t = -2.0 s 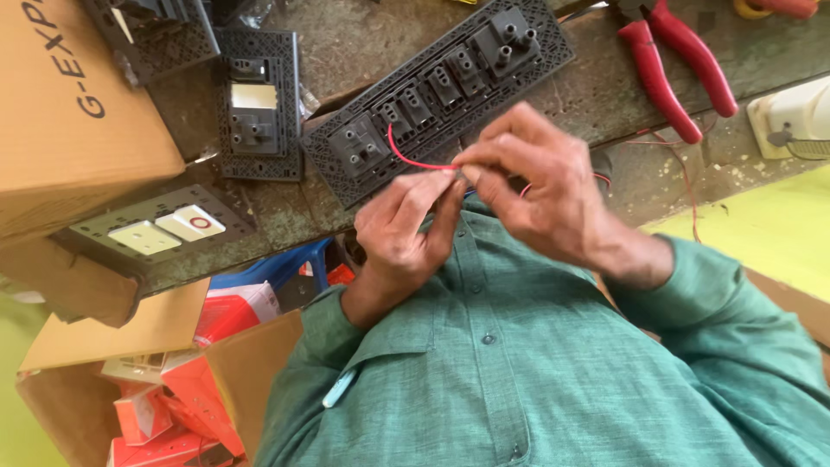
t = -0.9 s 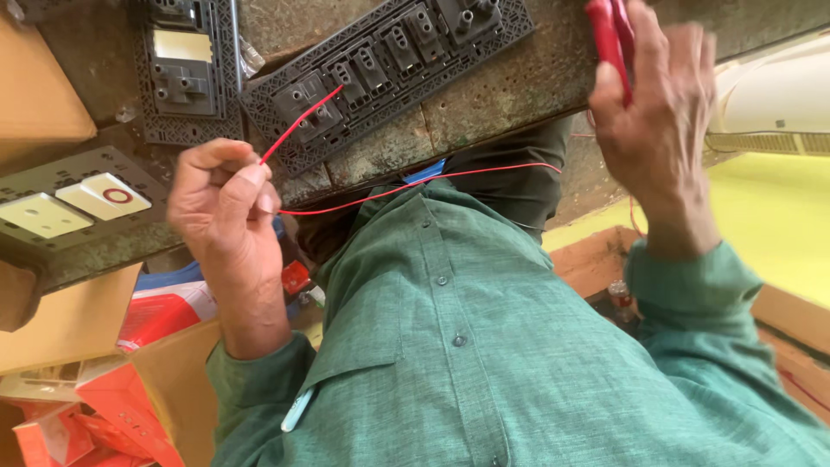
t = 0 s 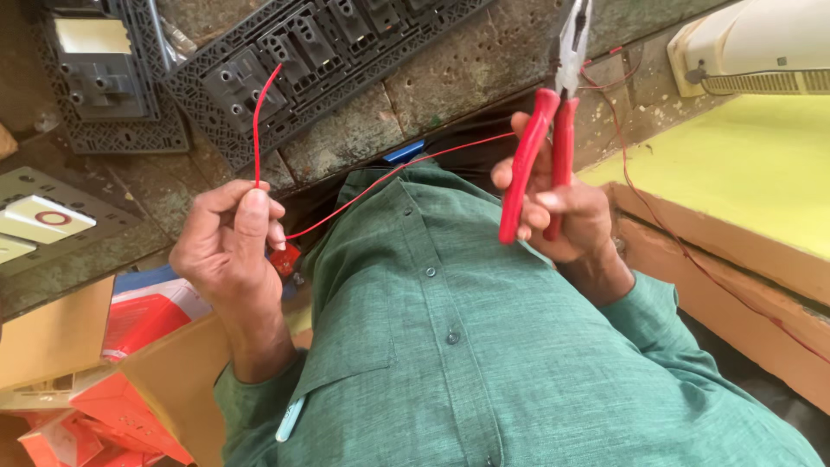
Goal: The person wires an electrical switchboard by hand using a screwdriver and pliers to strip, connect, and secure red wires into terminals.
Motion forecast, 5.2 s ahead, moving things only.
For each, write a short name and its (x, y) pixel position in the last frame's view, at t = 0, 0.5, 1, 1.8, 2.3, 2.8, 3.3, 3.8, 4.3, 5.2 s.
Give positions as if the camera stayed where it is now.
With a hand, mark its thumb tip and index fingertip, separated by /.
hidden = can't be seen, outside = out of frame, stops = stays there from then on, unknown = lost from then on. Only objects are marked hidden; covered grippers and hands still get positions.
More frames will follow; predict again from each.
red-handled pliers: (554, 117) (346, 214) (296, 218) (329, 206) (338, 201) (335, 207) (353, 227) (464, 137) (439, 145) (399, 126)
long red wire: (396, 170) (274, 195) (296, 230) (305, 220) (304, 224) (284, 203) (310, 231) (391, 193) (394, 183) (374, 149)
short red wire piece: hidden hidden hidden hidden hidden hidden (277, 131) (277, 131) (336, 87) (293, 69)
left hand: (253, 193)/(254, 188) (274, 200)/(263, 191) (273, 204)/(255, 197) (283, 204)/(270, 201) (288, 212)/(269, 198) (293, 207)/(275, 193) (256, 177)/(240, 167) (328, 148)/(331, 114) (371, 104)/(359, 79) (365, 113)/(359, 93)
right hand: (543, 200)/(517, 116) (396, 239)/(383, 226) (363, 240)/(336, 185) (376, 232)/(363, 178) (387, 232)/(388, 205) (384, 234)/(385, 205) (401, 252)/(411, 239) (498, 216)/(440, 127) (462, 200)/(432, 156) (427, 177)/(422, 82)

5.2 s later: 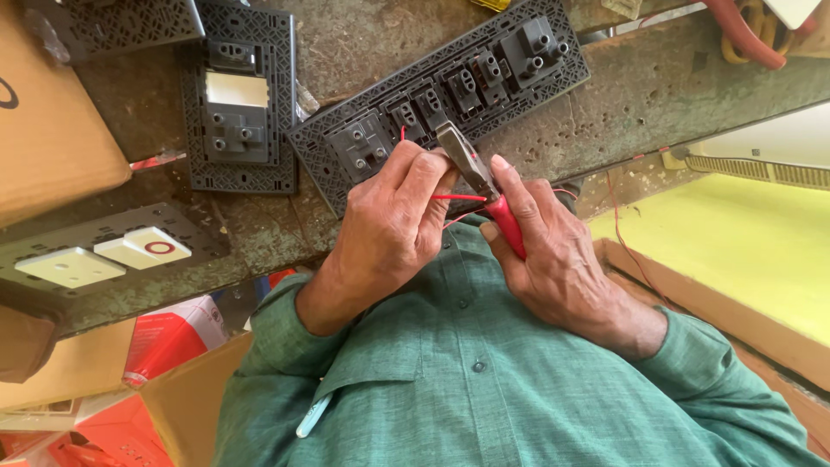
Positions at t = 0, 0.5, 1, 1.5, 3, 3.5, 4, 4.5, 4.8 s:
long black switchboard: (438, 104) (438, 104) (453, 112) (458, 131) (426, 141) stops
red-handled pliers: (493, 197) (493, 199) (478, 196) (478, 172) (565, 234) (546, 243) (544, 245) (533, 245) (531, 252)
long red wire: (460, 211) (464, 216) (448, 229) (438, 223) (552, 195) (573, 207) (569, 220) (551, 199) (569, 216)
short red wire piece: (403, 136) (403, 139) hidden hidden (387, 196) stops
left hand: (456, 179)/(457, 163) (443, 190)/(453, 163) (436, 173)/(428, 177) (415, 158)/(412, 175) (523, 233)/(531, 217) (523, 235)/(528, 229) (517, 235)/(523, 232) (507, 236)/(504, 229) (498, 244)/(487, 254)
right hand: (486, 234)/(503, 157) (493, 246)/(498, 164) (483, 237)/(478, 169) (504, 221)/(479, 210) (560, 276)/(542, 231) (534, 272)/(539, 222) (537, 264)/(552, 218) (530, 272)/(534, 220) (532, 282)/(526, 242)

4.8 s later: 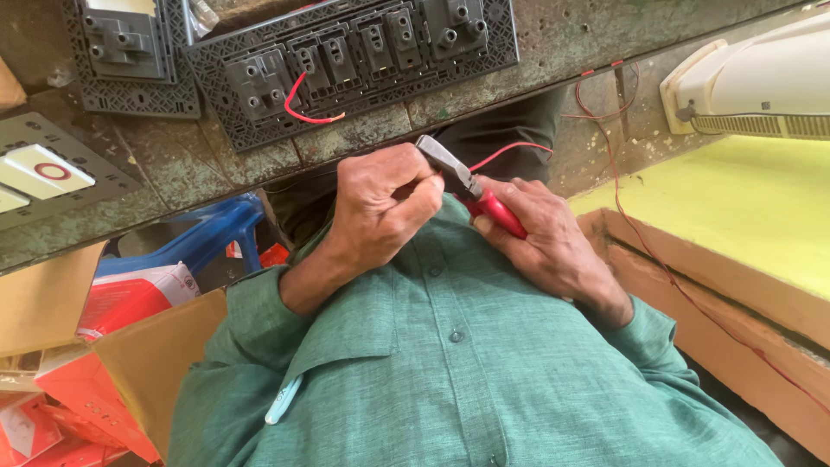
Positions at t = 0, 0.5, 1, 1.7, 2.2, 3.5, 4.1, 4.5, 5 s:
red-handled pliers: (477, 193) (609, 17) outside stops
long red wire: (508, 147) (470, 150) (411, 158) (357, 170) (355, 181) (360, 213) (360, 196) (363, 204) (359, 206)
short red wire piece: (294, 114) (294, 114) (294, 114) (283, 134) (282, 133) (280, 141) (305, 131) (299, 140) (306, 131)
left hand: (434, 181)/(424, 194) (407, 216)/(408, 207) (347, 177)/(343, 156) (346, 163)/(336, 142) (336, 165)/(338, 145) (320, 161)/(330, 160) (343, 159)/(339, 156) stops
right hand: (480, 225)/(473, 182) (581, 71)/outside (503, 80)/(503, 61) (357, 146)/(350, 135) (352, 149)/(345, 138) (356, 146)/(326, 145) (374, 142)/(376, 156) (370, 153)/(372, 134) (361, 164)/(365, 152)

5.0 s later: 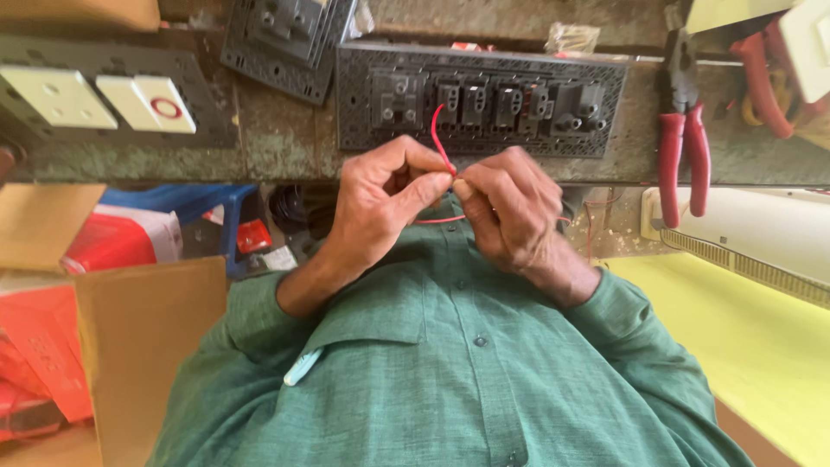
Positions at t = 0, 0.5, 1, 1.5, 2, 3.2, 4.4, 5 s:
red-handled pliers: (682, 117) (682, 117) (682, 117) (710, 108) (647, 202) (548, 202) (547, 204) (526, 223)
long red wire: (444, 221) (497, 211) (460, 228) (554, 187) (541, 192) (469, 199) (479, 197) (452, 192)
short red wire piece: (437, 140) (425, 136) (429, 128) (424, 119) (418, 126) (444, 135) (447, 134) (432, 140)
left hand: (443, 176)/(444, 174) (439, 174)/(442, 170) (441, 168)/(442, 167) (440, 158)/(442, 154) (436, 164)/(436, 162) (465, 174)/(462, 172) (471, 188)/(482, 160) (450, 188)/(474, 171)
right hand: (457, 184)/(469, 175) (464, 190)/(478, 175) (462, 183)/(467, 178) (677, 149)/(753, 129) (618, 230)/(593, 210) (564, 217)/(590, 169) (549, 219)/(585, 184) (544, 271)/(536, 213)

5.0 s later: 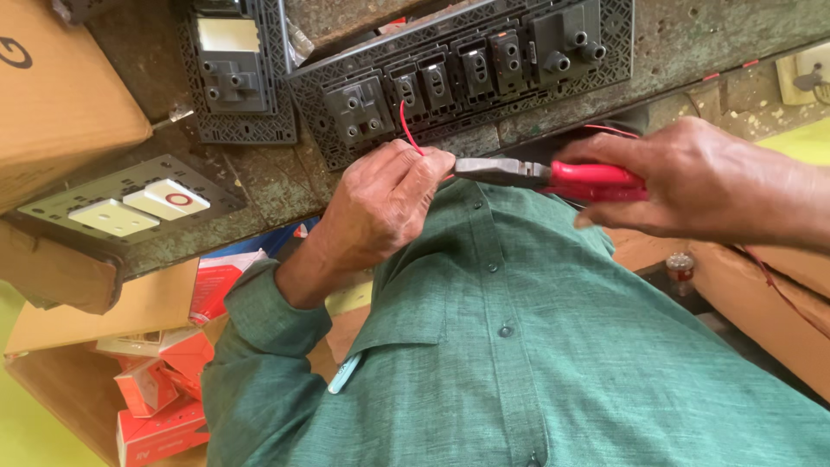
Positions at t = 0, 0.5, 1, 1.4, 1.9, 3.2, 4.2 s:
red-handled pliers: (555, 176) (560, 161) (565, 181) (576, 144) (570, 147) (729, 2) hidden
long red wire: (447, 176) (449, 173) (456, 170) (456, 164) (456, 172) (479, 161) (461, 173)
left hand: (436, 179)/(447, 158) (433, 174)/(445, 152) (436, 176)/(450, 153) (451, 167)/(444, 147) (446, 171)/(438, 145) (460, 175)/(463, 164) (426, 164)/(381, 65)
right hand: (587, 227)/(566, 160) (615, 191)/(583, 120) (609, 215)/(584, 204) (644, 153)/(580, 109) (603, 157)/(585, 102) (711, 80)/outside unknown

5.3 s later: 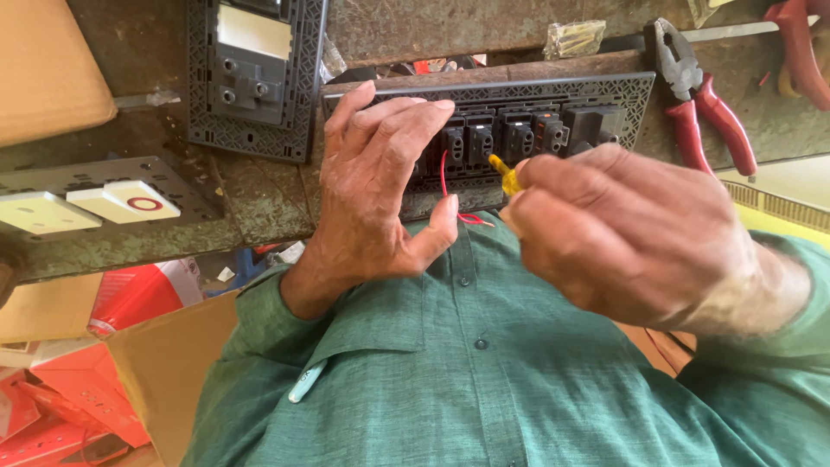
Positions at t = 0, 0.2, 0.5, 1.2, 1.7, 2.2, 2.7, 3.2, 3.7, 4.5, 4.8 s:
long black switchboard: (486, 143) (487, 141) (489, 142) (483, 129) (481, 123) (481, 123) (481, 123) (481, 123) (481, 123) (474, 116) (471, 116)
yellow screwdriver: (507, 176) (502, 173) (513, 180) (552, 166) (541, 171) (544, 172) (561, 197) (573, 216) (550, 200) (558, 218) (548, 228)
long red wire: (477, 221) (477, 221) (477, 221) (483, 210) hidden hidden hidden (517, 191) (507, 173) (512, 169) (514, 164)
short red wire piece: (444, 185) (444, 185) (444, 185) (458, 183) (454, 152) (445, 149) (478, 159) (516, 169) (471, 159) (499, 168) (497, 162)
left hand: (450, 198)/(441, 108) (451, 198)/(440, 107) (451, 202)/(444, 110) (463, 208)/(472, 198) (465, 211)/(473, 203) (479, 221)/(480, 209) (503, 211)/(505, 202) (519, 186)/(523, 169) (507, 198)/(531, 188) (510, 161)/(530, 143) (518, 158)/(537, 137)
right hand: (515, 202)/(529, 188) (505, 222)/(515, 191) (539, 237)/(495, 196) (551, 225)/(533, 169) (566, 213)/(529, 183) (556, 217)/(515, 170) (541, 206)/(509, 161) (546, 196)/(554, 179) (514, 191)/(513, 172) (528, 184)/(543, 169) (528, 183)/(547, 171)

